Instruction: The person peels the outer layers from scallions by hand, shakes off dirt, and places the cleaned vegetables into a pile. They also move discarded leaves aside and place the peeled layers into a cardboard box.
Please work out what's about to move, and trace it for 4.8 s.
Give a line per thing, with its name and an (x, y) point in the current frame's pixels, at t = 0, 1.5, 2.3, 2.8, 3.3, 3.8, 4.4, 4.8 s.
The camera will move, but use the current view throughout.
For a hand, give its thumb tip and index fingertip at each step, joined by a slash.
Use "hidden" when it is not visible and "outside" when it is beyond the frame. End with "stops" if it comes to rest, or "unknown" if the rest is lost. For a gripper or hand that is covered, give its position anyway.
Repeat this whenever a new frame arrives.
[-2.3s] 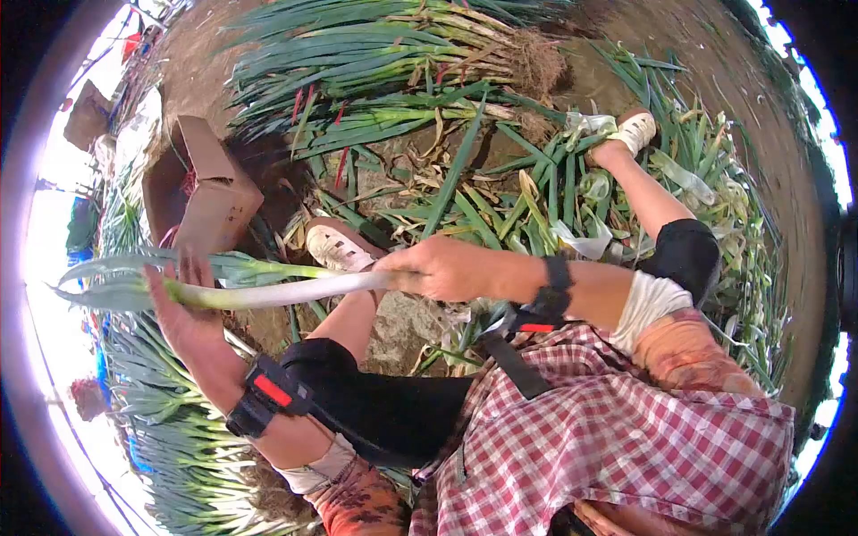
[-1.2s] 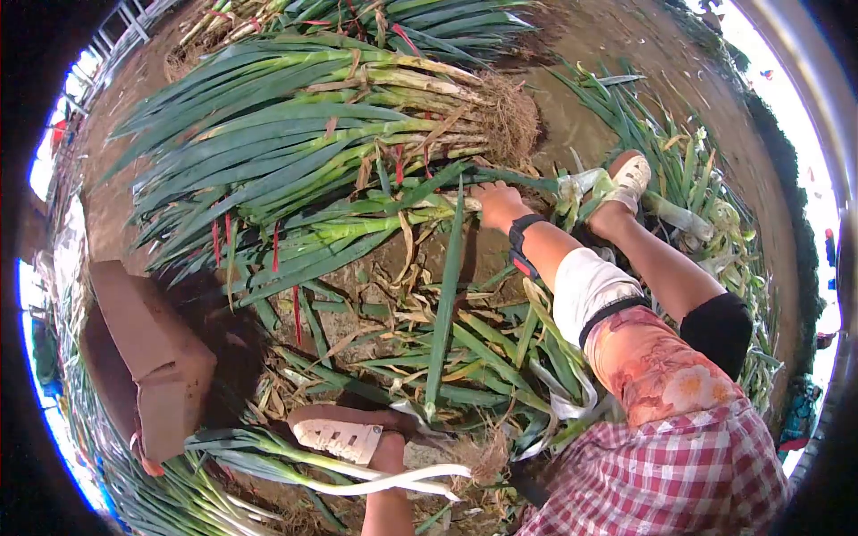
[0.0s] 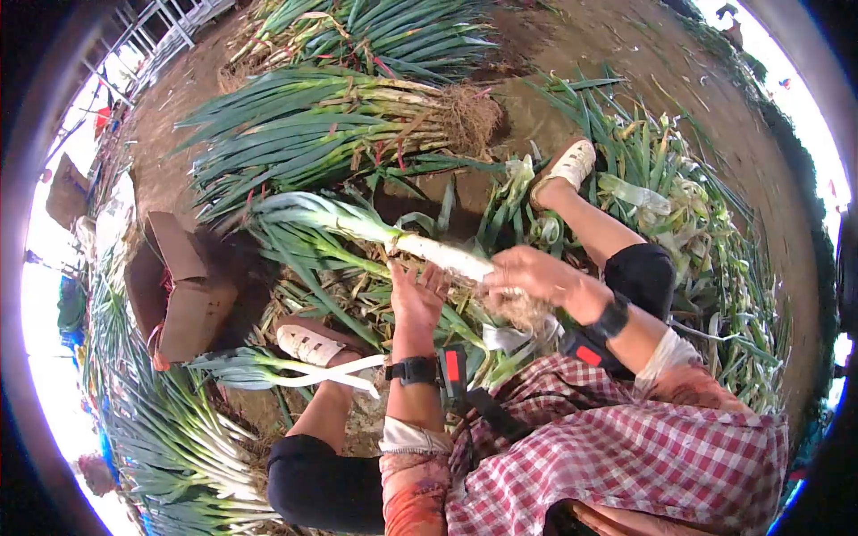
thick scallion with bushy roots: (389, 239) (429, 239) (435, 234) (416, 245) (438, 240) (390, 258) (247, 239) (294, 294)
left hand: (396, 259)/(422, 257) (388, 235)/(390, 236) (437, 274)/(447, 270) (395, 257)/(409, 250) (383, 260)/(411, 255) (346, 244)/(367, 249) (224, 208)/(233, 216) (279, 268)/(294, 260)
right hand: (489, 282)/(489, 293) (515, 319)/(518, 303) (510, 305)/(501, 320) (507, 308)/(502, 335) (497, 315)/(494, 330) (443, 290)/(431, 314) (534, 314)/(545, 285) (447, 354)/(442, 321)

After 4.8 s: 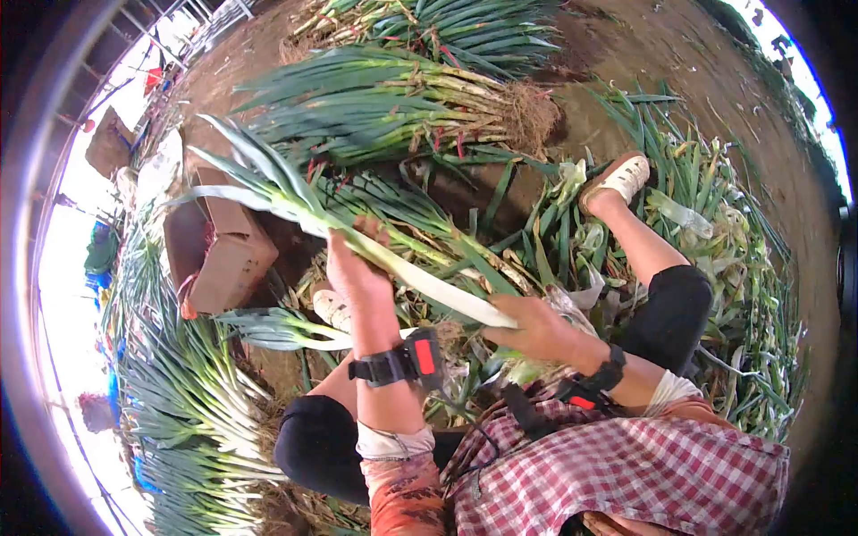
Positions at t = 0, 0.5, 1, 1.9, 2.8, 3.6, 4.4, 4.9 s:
thick scallion with bushy roots: (355, 244) (382, 259) (426, 246) (347, 286) (338, 353) (324, 352) stops
scallion with long white stalk: (429, 228) (429, 228) (429, 228) (429, 228) (459, 234) (463, 247) (460, 246) (505, 203)
left hand: (333, 228)/(349, 222) (362, 253)/(363, 242) (517, 342)/(522, 330) (280, 237)/(299, 238) (342, 343)/(331, 340) (440, 233)/(446, 225) (466, 255)/(473, 257) (510, 327)/(503, 321)
right hand: (488, 333)/(487, 301) (512, 344)/(517, 321) (516, 310)/(501, 328) (502, 281)/(495, 292) (520, 256)/(526, 258) (571, 327)/(580, 311) (539, 311)/(544, 323) (565, 263)/(557, 278)

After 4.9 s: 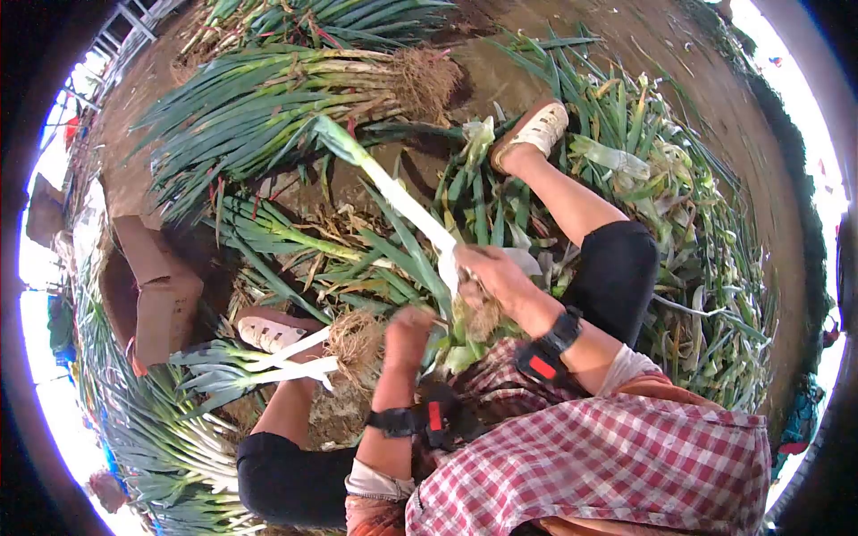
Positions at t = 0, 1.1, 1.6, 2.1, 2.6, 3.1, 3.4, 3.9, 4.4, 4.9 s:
scallion with slim curved white stalk: (255, 366) (255, 366) (255, 366) (255, 366) (255, 366) (252, 372) (248, 387) (246, 390) (212, 454) (150, 525)
thick scallion with bushy roots: (265, 377) (265, 377) (265, 377) (265, 377) (265, 377) (263, 383) (260, 394) (257, 394) (228, 449) (154, 524)
scallion with long white stalk: (389, 190) (271, 303) (205, 364) (211, 341) (239, 378) (252, 380) (248, 393) (248, 395) (218, 454) (152, 527)
peeled scallion skin with green leaf: (436, 275) (418, 232) (476, 246) (388, 286) hidden hidden hidden hidden hidden hidden
left hand: (427, 319)/(420, 313) (202, 295)/(237, 312) (120, 389)/(136, 389) (139, 353)/(165, 367) (201, 369)/(209, 368) (258, 369)/(268, 367) (245, 378)/(253, 373) (245, 381)/(255, 367) (196, 457)/(192, 444) (138, 520)/(139, 514)
right hand: (460, 249)/(456, 267) (431, 194)/(422, 210) (494, 209)/(500, 211) (379, 261)/(380, 257) (328, 293)/(336, 265) (315, 404)/(321, 382) (298, 406)/(307, 395) (301, 407)/(322, 390) (330, 462)/(323, 434) (289, 431)/(297, 415)

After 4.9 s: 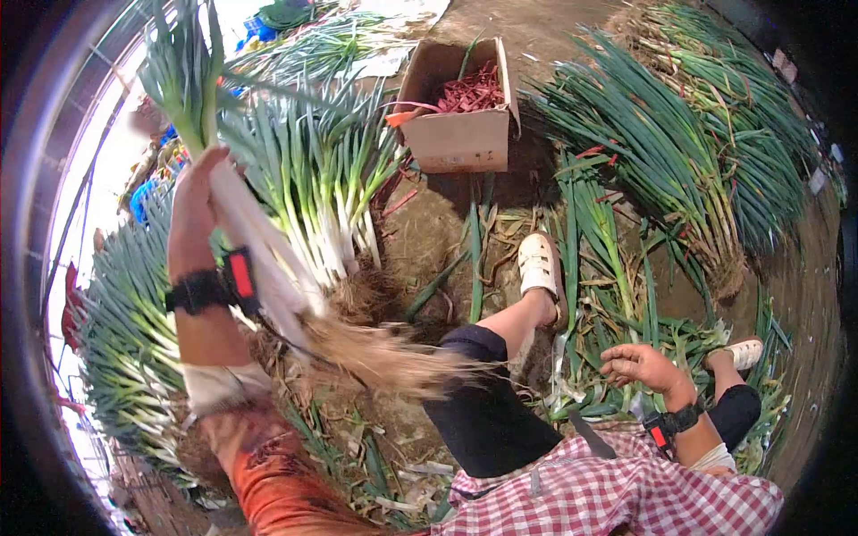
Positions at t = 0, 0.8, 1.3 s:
left hand: (229, 155)/(234, 157) (409, 232)/(406, 224) (649, 250)/(643, 249)
right hand: (614, 363)/(604, 357) (612, 379)/(613, 382) (628, 331)/(635, 328)

